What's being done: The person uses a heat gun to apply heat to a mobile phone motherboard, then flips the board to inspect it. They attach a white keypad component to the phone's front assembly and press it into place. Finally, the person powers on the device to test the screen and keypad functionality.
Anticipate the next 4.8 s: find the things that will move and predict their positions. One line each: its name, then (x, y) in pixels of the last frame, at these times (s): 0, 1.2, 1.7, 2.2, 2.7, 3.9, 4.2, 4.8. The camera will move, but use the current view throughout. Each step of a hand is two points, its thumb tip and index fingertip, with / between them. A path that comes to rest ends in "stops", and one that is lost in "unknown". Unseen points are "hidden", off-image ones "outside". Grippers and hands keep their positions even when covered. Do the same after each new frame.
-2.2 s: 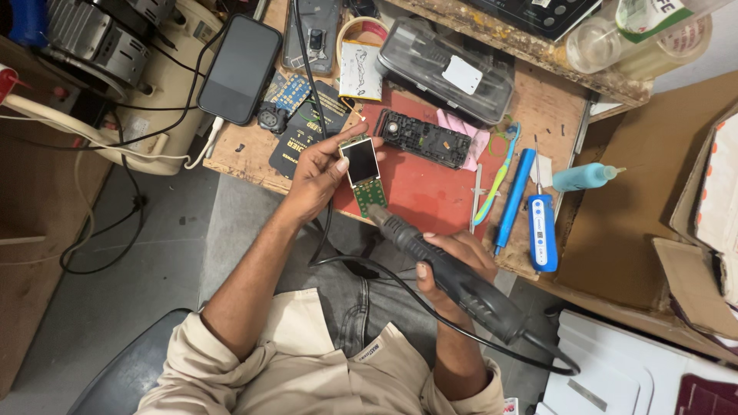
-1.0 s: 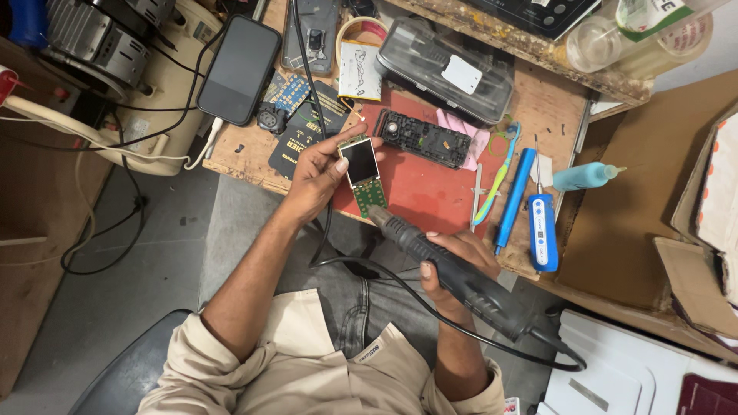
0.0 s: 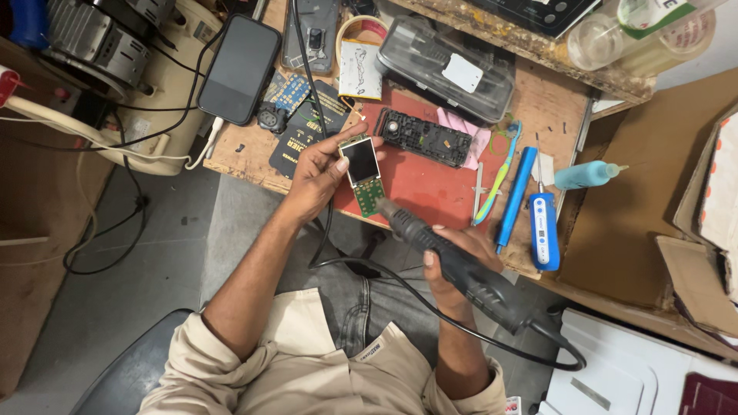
black heat gun: (460, 269) (463, 265) (456, 269) (459, 264) (452, 267) (473, 266) stops
left hand: (349, 160)/(363, 125) (347, 161)/(362, 125) (349, 164)/(363, 126) (349, 163)/(362, 126) (350, 161)/(364, 124) (354, 176)/(354, 126) (345, 190)/(351, 131) (338, 201)/(354, 159)
right hand: (425, 248)/(441, 228) (429, 248)/(445, 227) (420, 254)/(437, 228) (424, 245)/(442, 224) (416, 252)/(434, 226) (439, 250)/(455, 227) (444, 250)/(458, 226) (439, 245)/(453, 225)

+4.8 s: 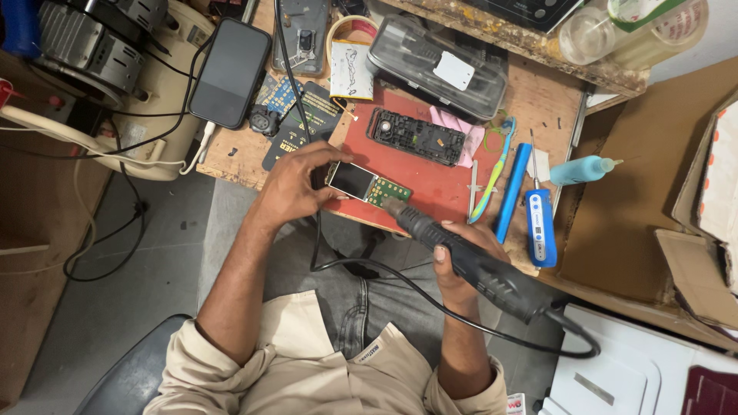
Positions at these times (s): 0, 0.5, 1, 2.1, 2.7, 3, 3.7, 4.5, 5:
black heat gun: (472, 262) (470, 261) (473, 262) (474, 264) (481, 262) (492, 263) (482, 260) (484, 260) (462, 256)
green phone motherboard with screen: (369, 187) (370, 187) (370, 189) (369, 189) (369, 190) (365, 186) (358, 192) (378, 202) (381, 204)
left hand: (335, 203)/(349, 160) (344, 200)/(347, 159) (356, 213)/(367, 159) (356, 216)/(360, 170) (344, 203)/(354, 160) (342, 203)/(352, 167) (338, 210)/(342, 170) (359, 215)/(369, 180) (324, 193)/(335, 144)
right hand: (435, 243)/(449, 223) (435, 243)/(448, 223) (438, 243)/(451, 225) (439, 243)/(453, 226) (447, 243)/(460, 227) (466, 242)/(473, 227) (452, 241)/(460, 224) (454, 240)/(464, 223) (430, 241)/(443, 223)

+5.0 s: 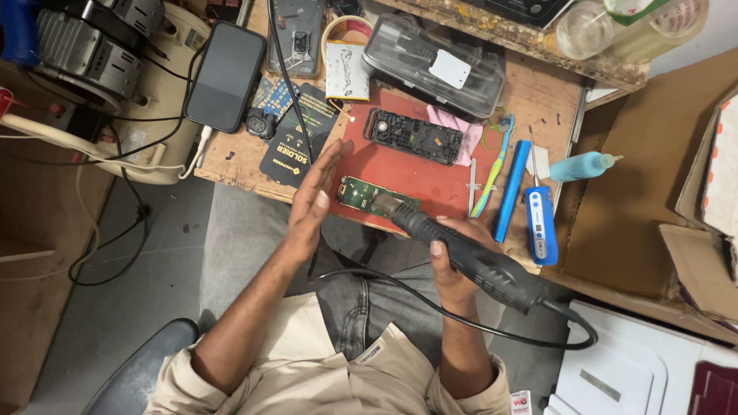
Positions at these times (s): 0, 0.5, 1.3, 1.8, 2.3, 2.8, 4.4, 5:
black heat gun: (464, 254) (446, 257) (455, 255) (474, 254) (484, 259) (505, 269) hidden hidden
left hand: (325, 193)/(335, 144) (306, 193)/(329, 136) (341, 217)/(348, 148) (361, 231)/(362, 160) (391, 247)/(382, 176) (391, 243)/(383, 176) unknown
right hand: (431, 240)/(444, 221) (409, 244)/(425, 221) (420, 242)/(435, 221) (444, 238)/(456, 222) (456, 240)/(464, 226) (480, 244)/(486, 234) (444, 191)/(457, 164) (430, 175)/(433, 157)

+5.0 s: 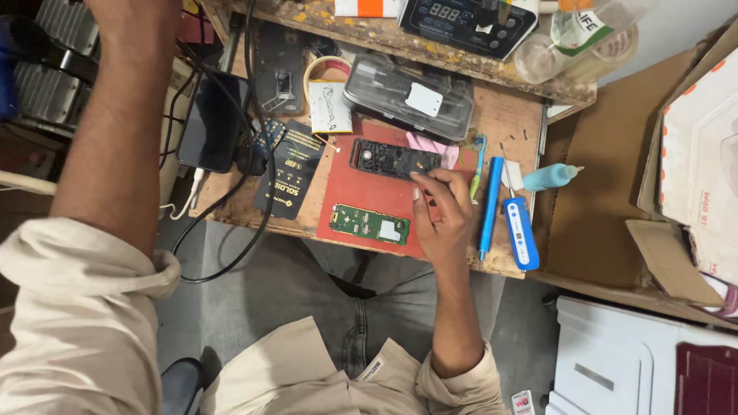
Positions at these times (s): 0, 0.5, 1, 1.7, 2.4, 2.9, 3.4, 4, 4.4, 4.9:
green phone motherboard with screen: (369, 225) (368, 217) (369, 225) (383, 227) (404, 241) (422, 217) (426, 205) (427, 215) (423, 224) (420, 234)
right hand: (416, 191)/(417, 175) (372, 241)/(377, 202) (365, 235)/(374, 208) (372, 242)/(383, 201) (413, 278)/(452, 225) (430, 280)/(478, 215) (430, 271)/(478, 210) (426, 279)/(477, 216) (430, 287)/(476, 224) (430, 291)/(475, 224)

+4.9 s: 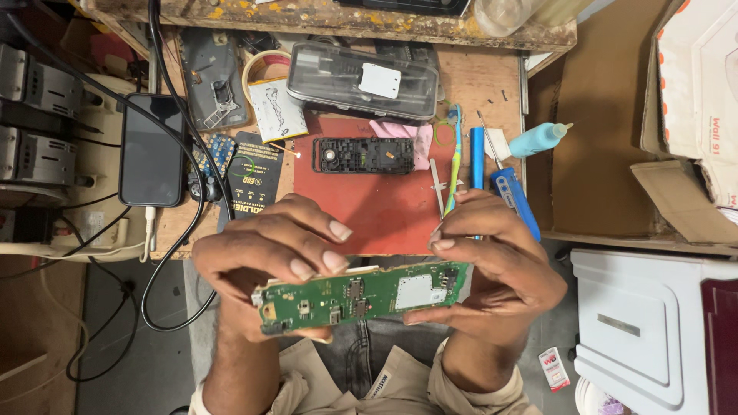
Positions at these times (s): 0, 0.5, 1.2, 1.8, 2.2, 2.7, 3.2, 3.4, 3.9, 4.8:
green phone motherboard with screen: (363, 296) (361, 297) (362, 294) (361, 291) (366, 289) (366, 286) (367, 285) (367, 284) (368, 281) (371, 268)
left hand: (325, 340)/(303, 268) (322, 340)/(300, 266) (323, 334)/(306, 263) (327, 333)/(309, 259) (333, 331)/(314, 256) (334, 327)/(313, 254) (334, 324)/(315, 254) (334, 322)/(316, 252) (338, 319)/(318, 248) (337, 303)/(323, 231)
right hand: (404, 325)/(440, 243) (402, 333)/(437, 247) (401, 332)/(437, 246) (402, 330)/(441, 238) (405, 329)/(443, 236) (405, 328)/(445, 236) (405, 324)/(445, 233) (405, 319)/(445, 233) (407, 319)/(444, 227) (406, 320)/(440, 224)

